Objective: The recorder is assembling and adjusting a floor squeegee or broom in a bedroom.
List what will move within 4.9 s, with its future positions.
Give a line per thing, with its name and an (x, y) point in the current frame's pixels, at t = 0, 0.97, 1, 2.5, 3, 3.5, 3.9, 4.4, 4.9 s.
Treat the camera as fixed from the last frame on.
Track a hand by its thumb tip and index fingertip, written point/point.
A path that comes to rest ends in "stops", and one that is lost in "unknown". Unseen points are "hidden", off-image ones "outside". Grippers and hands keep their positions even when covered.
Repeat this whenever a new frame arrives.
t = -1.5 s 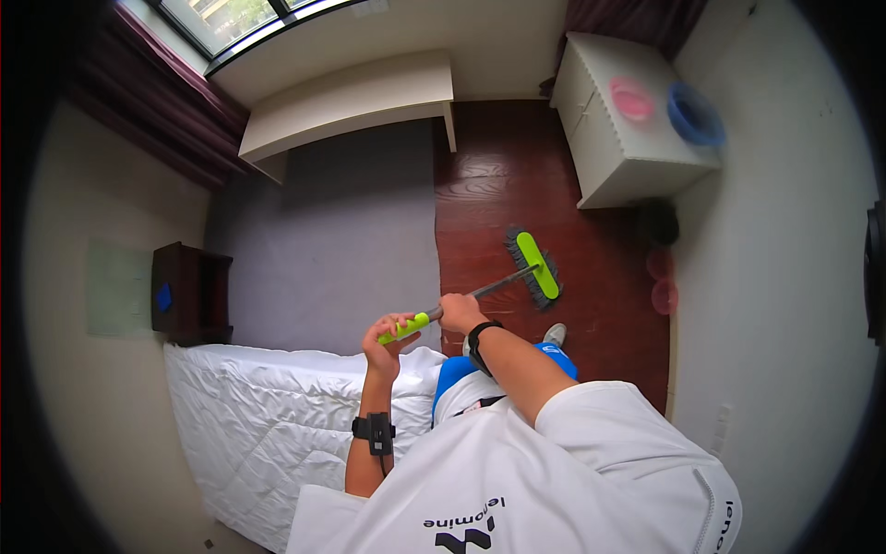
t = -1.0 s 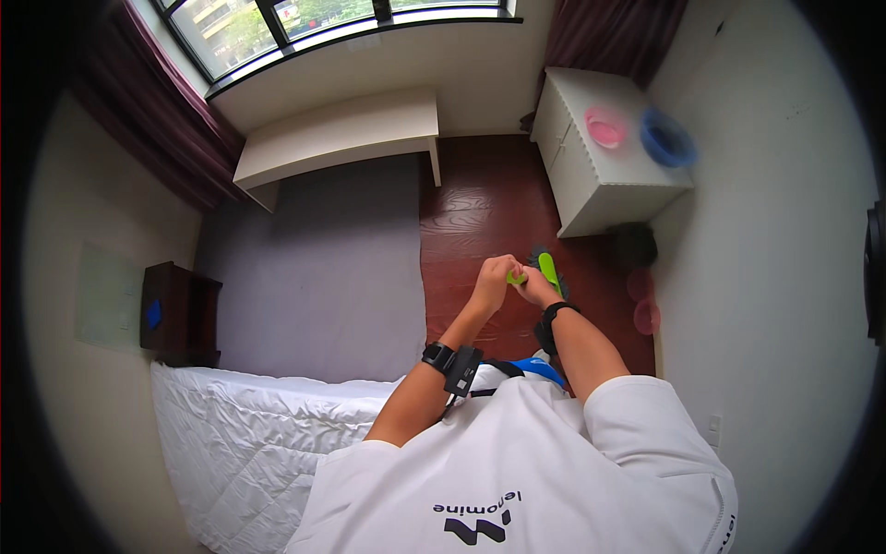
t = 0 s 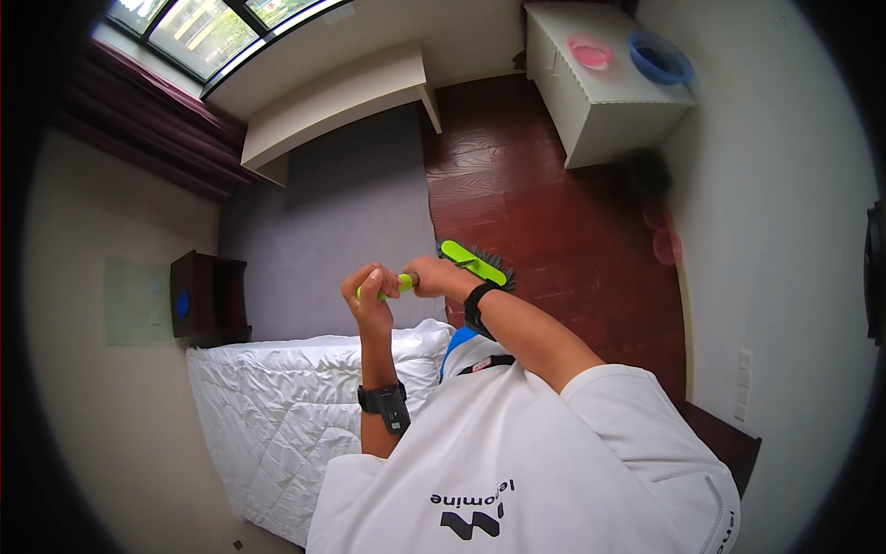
lime-green floor broom with gray bristles: (454, 266) (649, 366) (649, 367) (498, 448) (559, 473) (691, 440) (695, 458) (687, 444) (622, 485)
left hand: (377, 273)/(387, 292) (662, 339)/(647, 359) (662, 343)/(646, 362) (453, 488)/(463, 497) (543, 520)/(530, 485) (695, 470)/(709, 448) (735, 441)/(731, 448) (705, 464)/(699, 470) (642, 527)/(639, 523)
right hand: (417, 286)/(412, 282) (632, 359)/(634, 357) (632, 360)/(634, 358) (468, 437)/(463, 430) (530, 460)/(525, 456) (662, 434)/(663, 430) (694, 414)/(698, 405) (675, 425)/(676, 426) (603, 462)/(606, 459)

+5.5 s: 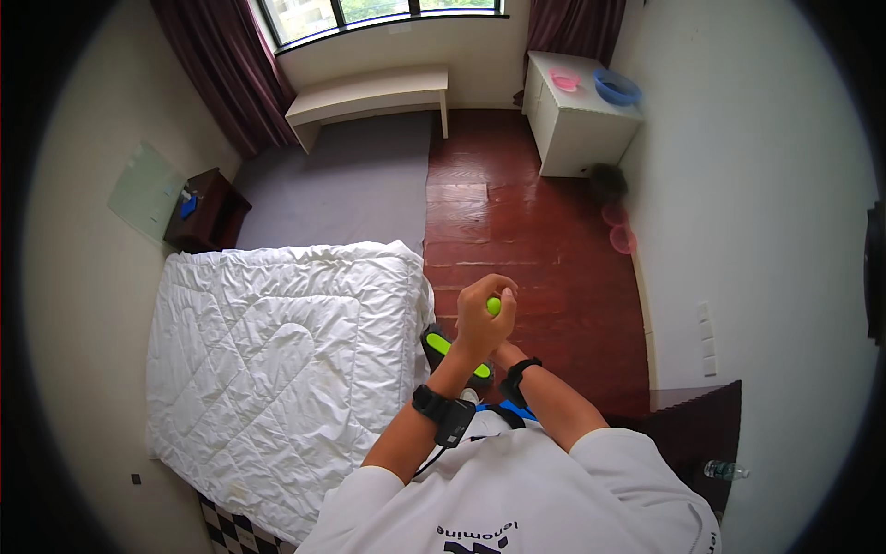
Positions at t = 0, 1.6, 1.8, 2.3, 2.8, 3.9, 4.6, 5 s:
lime-green floor broom with gray bristles: (478, 332) (672, 346) (690, 352) (675, 353) (633, 341) (514, 367) (642, 353) (691, 340)
left hand: (509, 289)/(513, 289) (704, 356)/(708, 354) (709, 367)/(713, 364) (686, 370)/(688, 369) (682, 341)/(681, 344) (530, 329)/(537, 328) (655, 355)/(657, 349) (718, 351)/(716, 352)
right hand: (469, 333)/(471, 333) (650, 357)/(651, 357) (665, 359)/(666, 359) (645, 362)/(647, 360) (615, 348)/(615, 346) (484, 363)/(483, 358) (605, 362)/(608, 359) (663, 345)/(664, 347)

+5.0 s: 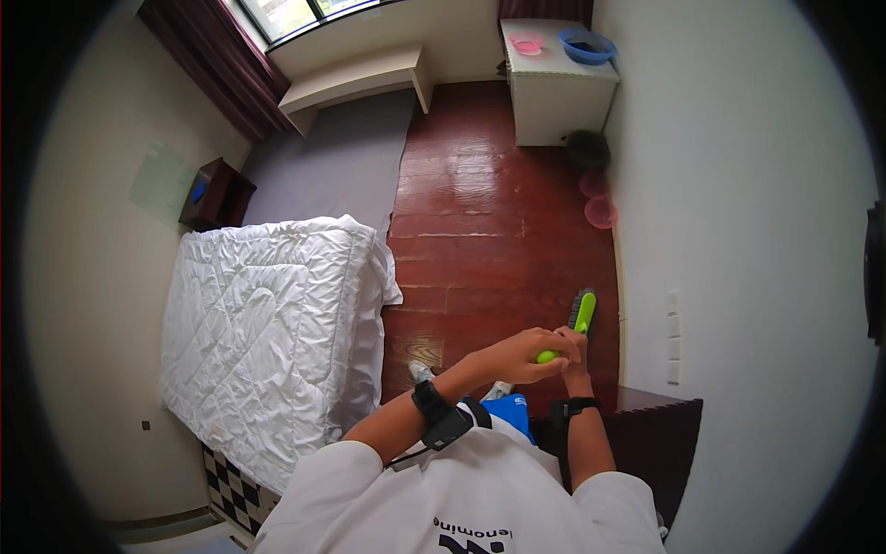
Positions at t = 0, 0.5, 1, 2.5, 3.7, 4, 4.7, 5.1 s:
lime-green floor broom with gray bristles: (566, 338) (565, 332) (441, 310) (312, 302) (485, 346) (495, 355) (455, 312) (363, 268)
left hand: (564, 363)/(572, 364) (558, 360)/(563, 361) (424, 292)/(436, 300) (307, 301)/(310, 300) (537, 437)/(541, 425) (539, 455)/(546, 447) (500, 359)/(507, 356) (361, 244)/(356, 248)
right hand: (550, 337)/(555, 340) (554, 340)/(555, 337) (450, 303)/(453, 294) (322, 317)/(322, 304) (510, 383)/(511, 368) (515, 395)/(517, 383) (488, 331)/(488, 324) (389, 270)/(388, 264)

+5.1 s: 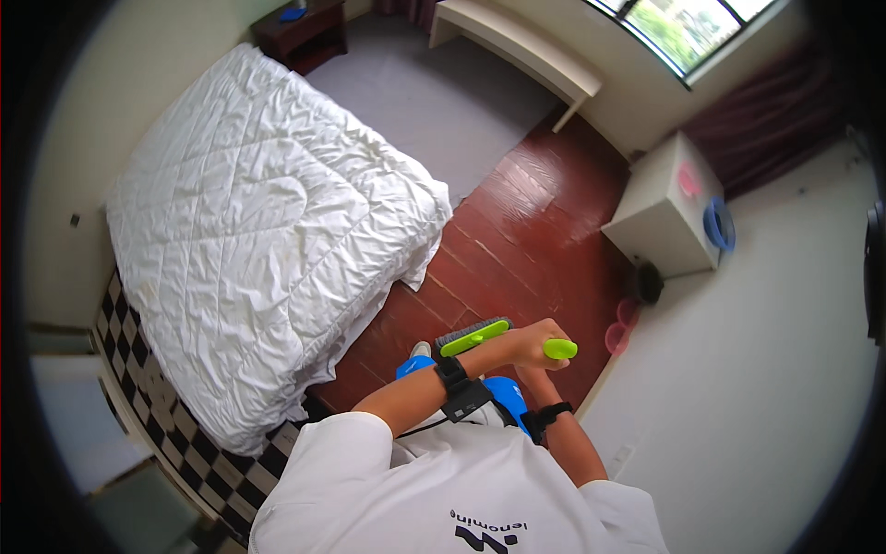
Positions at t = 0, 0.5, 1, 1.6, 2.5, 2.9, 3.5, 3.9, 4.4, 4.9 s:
lime-green floor broom with gray bristles: (505, 341) (445, 288) (478, 263) (368, 234) (368, 221) (423, 210) (465, 294) (521, 339) (586, 407) (572, 408)
left hand: (564, 366)/(550, 358) (453, 280)/(440, 290) (525, 182)/(521, 191) (367, 236)/(375, 250) (376, 201)/(385, 215) (417, 163)/(417, 177) (464, 277)/(459, 294) (520, 356)/(510, 361) (611, 413)/(602, 413) (595, 417)/(591, 415)
right hand: (507, 339)/(510, 332) (436, 304)/(434, 297) (481, 257)/(474, 245) (413, 296)/(402, 288) (422, 268)/(414, 273) (422, 244)/(418, 244) (443, 314)/(440, 310) (472, 358)/(469, 350) (561, 398)/(561, 394) (552, 395)/(554, 392)

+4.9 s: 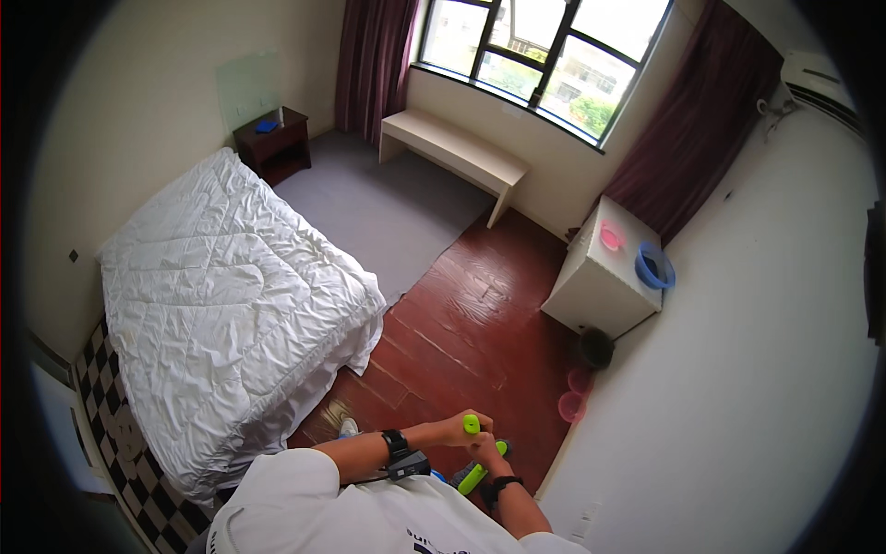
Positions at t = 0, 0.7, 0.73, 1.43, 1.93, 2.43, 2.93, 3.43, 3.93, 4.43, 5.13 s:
lime-green floor broom with gray bristles: (476, 443) (319, 400) (320, 399) (481, 450) (470, 447) (348, 413) (378, 407) (466, 449) (375, 414) (357, 407) (471, 449)
left hand: (486, 439)/(483, 439) (303, 400)/(302, 404) (303, 399)/(304, 404) (481, 432)/(477, 439) (467, 424)/(463, 433) (324, 419)/(332, 423) (347, 387)/(348, 401) (453, 432)/(449, 439) (327, 383)/(340, 405) (303, 383)/(318, 403) (421, 398)/(424, 416)
right hand: (465, 440)/(468, 438) (315, 413)/(317, 409) (315, 412)/(319, 409) (463, 451)/(465, 448) (452, 442)/(453, 437) (336, 420)/(333, 415) (366, 417)/(366, 414) (450, 450)/(452, 446) (362, 422)/(361, 418) (345, 418)/(345, 415) (434, 436)/(435, 431)

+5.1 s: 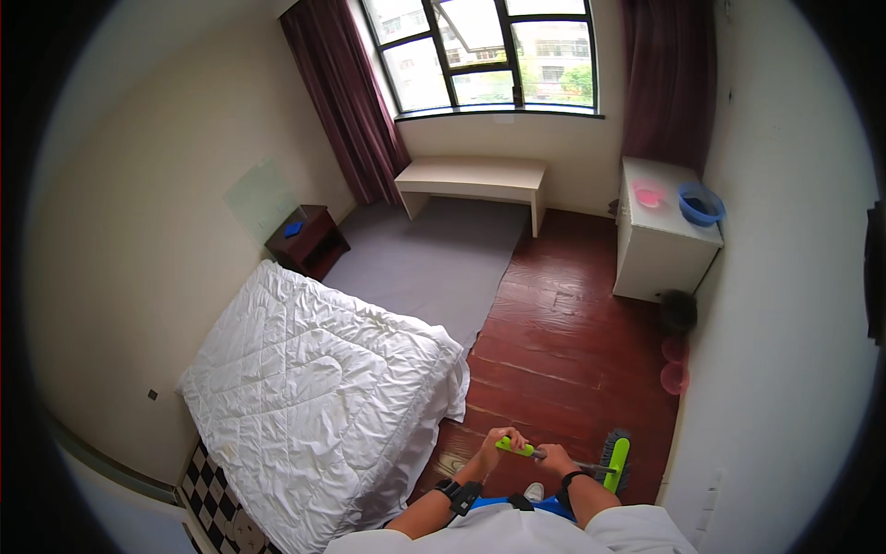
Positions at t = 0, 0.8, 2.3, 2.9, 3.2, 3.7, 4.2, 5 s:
lime-green floor broom with gray bristles: (570, 463) (559, 452) (478, 428) (602, 471) (608, 471) (586, 450) (454, 396) (469, 397)
left hand: (502, 431)/(511, 447) (518, 423)/(520, 438) (379, 401)/(389, 414) (546, 429)/(547, 442) (562, 430)/(561, 444) (552, 396)/(550, 407) (369, 359)/(372, 371) (377, 370)/(383, 379)
right hand: (535, 460)/(535, 454) (545, 454)/(548, 447) (437, 437)/(442, 434) (564, 465)/(566, 461) (575, 464)/(578, 459) (567, 436)/(566, 431) (422, 406)/(421, 405) (436, 409)/(436, 408)

